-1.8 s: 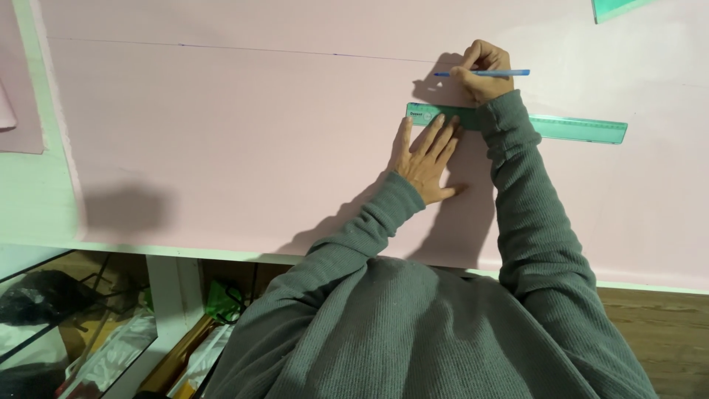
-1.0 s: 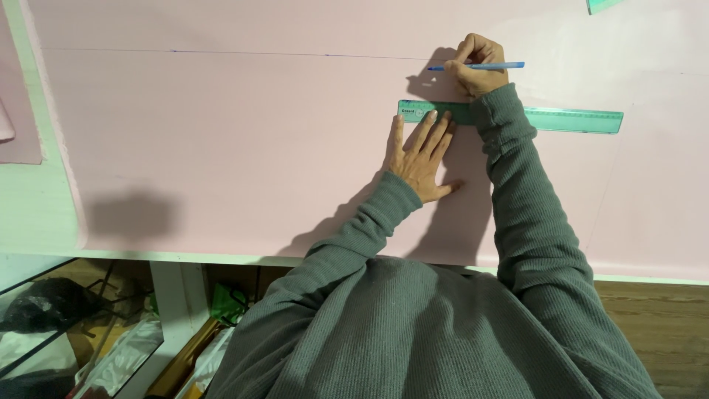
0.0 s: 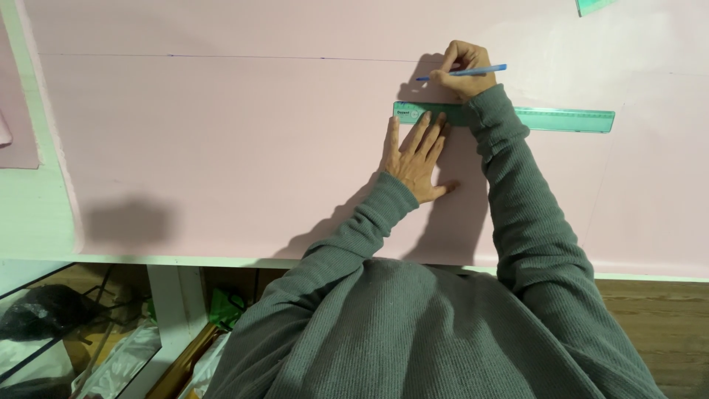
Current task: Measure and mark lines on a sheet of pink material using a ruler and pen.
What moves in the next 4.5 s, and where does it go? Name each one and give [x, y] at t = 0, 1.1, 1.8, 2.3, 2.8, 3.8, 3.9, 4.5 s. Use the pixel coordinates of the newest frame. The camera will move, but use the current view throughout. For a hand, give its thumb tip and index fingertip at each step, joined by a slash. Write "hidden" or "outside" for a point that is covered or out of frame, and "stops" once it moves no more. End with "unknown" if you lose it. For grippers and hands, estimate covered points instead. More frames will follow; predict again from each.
green plastic ruler: [504, 117] [508, 116] [507, 120] [473, 171] [420, 207] [363, 187] stops
blue ballpoint pen: [462, 73] [440, 92] [445, 92] [599, 190] [530, 250] [470, 228] stops
left hand: [454, 188]/[441, 134] [453, 184]/[427, 150] [456, 188]/[432, 145] [434, 229]/[422, 177] [374, 246]/[371, 220] [314, 213]/[313, 197] stops
right hand: [434, 70]/[448, 70] [411, 97]/[428, 89] [418, 94]/[432, 91] [598, 157]/[594, 158] [511, 223]/[530, 220] [452, 200]/[465, 191] stops

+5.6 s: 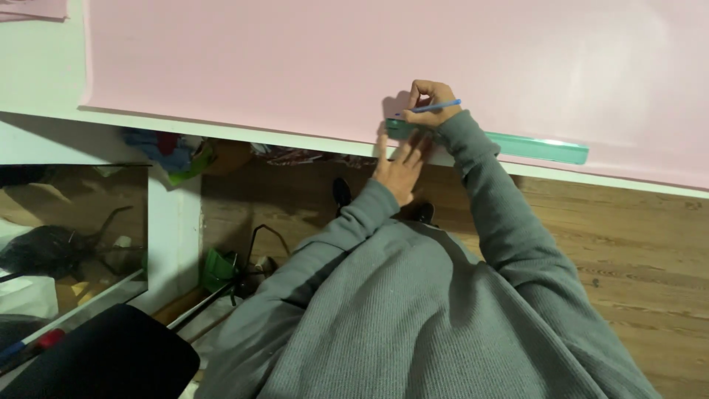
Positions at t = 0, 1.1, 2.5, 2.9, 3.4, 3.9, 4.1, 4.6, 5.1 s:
blue ballpoint pen: [428, 107] [432, 105] [462, 83] [461, 83] [436, 102] [432, 106] [432, 106] [431, 103] [462, 89]
left hand: [413, 195]/[415, 158] [413, 182]/[409, 176] [417, 178]/[429, 147] [429, 179]/[430, 146] [422, 180]/[425, 149] [420, 176]/[413, 174] [417, 175]/[410, 174] [417, 176]/[409, 176] [423, 178]/[427, 141]
right hand: [404, 111]/[415, 106] [407, 107]/[421, 103] [436, 77]/[446, 80] [435, 77]/[446, 78] [411, 106]/[424, 101] [408, 109]/[421, 104] [407, 110]/[421, 105] [406, 108]/[421, 103] [433, 84]/[444, 82]

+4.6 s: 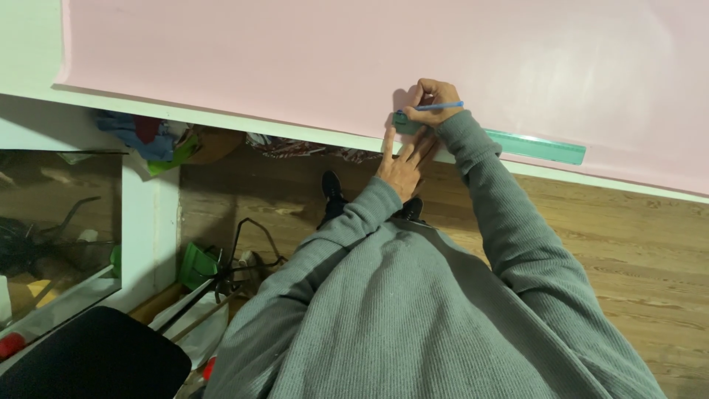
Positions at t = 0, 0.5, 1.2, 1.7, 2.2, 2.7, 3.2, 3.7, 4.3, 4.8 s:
green plastic ruler: [490, 141] [480, 152] [385, 79] [403, 57] [406, 44] stops
blue ballpoint pen: [430, 107] [461, 95] [538, 196] [531, 208] [531, 205] [527, 204] [527, 200] [524, 197] stops
left hand: [412, 180]/[404, 180] [419, 183]/[424, 146] [384, 101]/[379, 36] [395, 133]/[401, 59] [390, 119]/[403, 46] stops
right hand: [404, 112]/[419, 107] [432, 88]/[443, 87] [518, 177]/[527, 177] [513, 189]/[521, 191] [512, 186]/[521, 188] [508, 185]/[517, 186] [507, 182]/[515, 183] [504, 180]/[512, 181] stops

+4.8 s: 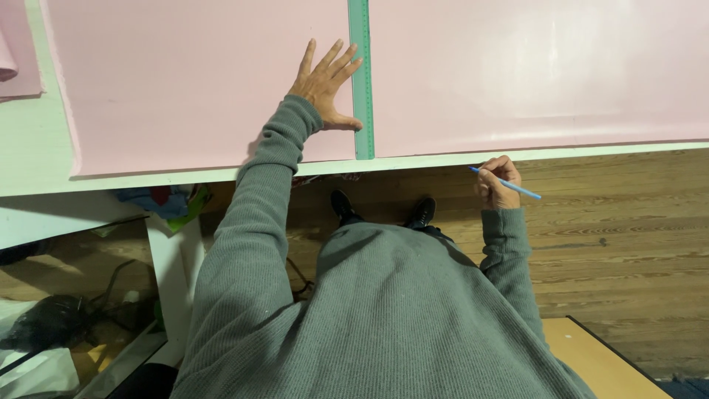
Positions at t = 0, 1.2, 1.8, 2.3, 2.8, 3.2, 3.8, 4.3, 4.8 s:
green plastic ruler: [361, 61] [362, 62] [364, 62] [366, 60] [367, 71] [369, 70] [375, 63] [358, 80] [251, 124]
blue ballpoint pen: [505, 183] [504, 181] [501, 177] [459, 80] outside outside [409, 178] [457, 194] [485, 176]
left hand: [360, 135]/[360, 60] [361, 136]/[361, 61] [361, 135]/[361, 61] [364, 133]/[364, 61] [364, 153]/[366, 81] [365, 154]/[367, 83] [371, 141]/[374, 68] [361, 157]/[357, 86] [290, 159]/[256, 127]
right hand: [482, 169]/[491, 168] [481, 167]/[490, 166] [478, 164]/[487, 163] [443, 67]/[448, 63] outside outside [395, 167]/[404, 166] [441, 181]/[447, 177] [468, 182]/[464, 184]

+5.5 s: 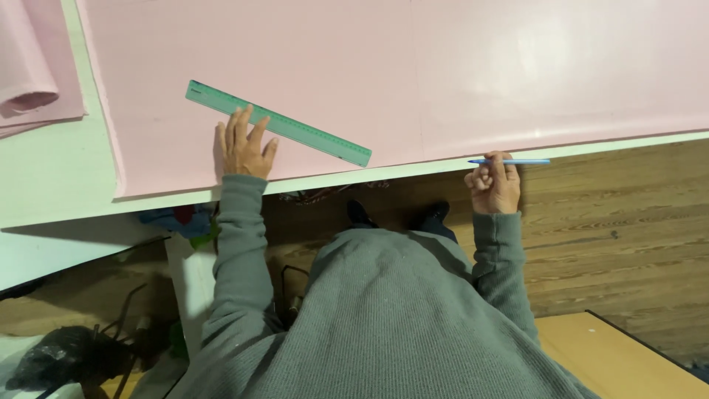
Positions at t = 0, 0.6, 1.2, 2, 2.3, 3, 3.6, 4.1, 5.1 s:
green plastic ruler: [278, 123] [292, 74] [310, 63] [322, 53] [321, 50] [324, 50] [393, 48] [391, 41] [384, 35]
blue ballpoint pen: [508, 162] [519, 129] [433, 94] [426, 86] [426, 84] [459, 56] [322, 21] [318, 18] [326, 6]
left hand: [278, 141]/[265, 119] [295, 109]/[279, 80] [291, 109]/[273, 75] [300, 107]/[281, 70] [300, 106]/[280, 68] [301, 106]/[278, 62] [351, 112]/[331, 99] [356, 104]/[332, 95] [353, 97]/[330, 86]
right hand: [502, 155]/[490, 156] [507, 120]/[493, 125] [432, 84]/[427, 76] [428, 78]/[424, 78] [426, 75]/[423, 76] [442, 37]/[444, 33] [300, 30]/[308, 22] [295, 31]/[307, 22] [298, 17]/[311, 9]

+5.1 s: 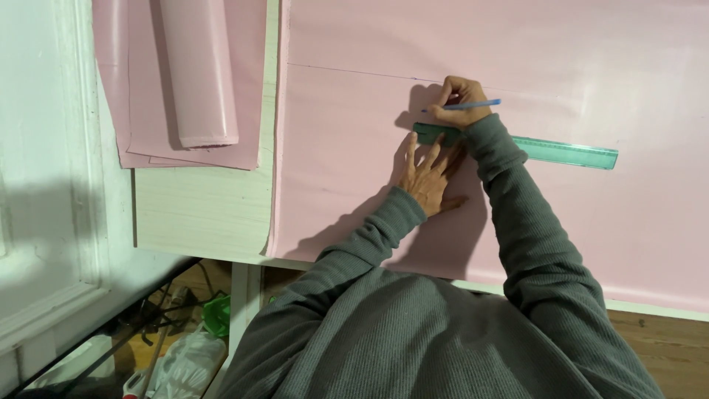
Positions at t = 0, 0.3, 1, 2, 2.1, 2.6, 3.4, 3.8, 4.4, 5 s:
green plastic ruler: [515, 146] [511, 146] [507, 143] [506, 142] [508, 142] [512, 140] [511, 139] [514, 139] [488, 203] [470, 221]
blue ballpoint pen: [462, 106] [475, 92] [479, 90] [469, 94] [457, 104] [446, 112] [449, 109] [450, 110] [617, 213] [570, 267]
left hand: [469, 199]/[439, 173] [465, 195]/[445, 166] [466, 196]/[449, 158] [465, 195]/[442, 164] [465, 193]/[438, 171] [462, 188]/[432, 184] [457, 186]/[433, 185] [470, 192]/[436, 178] [445, 249]/[439, 201] [440, 263]/[430, 229]
right hand: [429, 109]/[444, 105] [442, 90]/[455, 92] [446, 86]/[461, 90] [438, 93]/[452, 93] [428, 105]/[440, 103] [418, 116]/[435, 109] [420, 116]/[437, 110] [422, 117]/[438, 111] [603, 178]/[601, 172] [548, 243]/[566, 232]

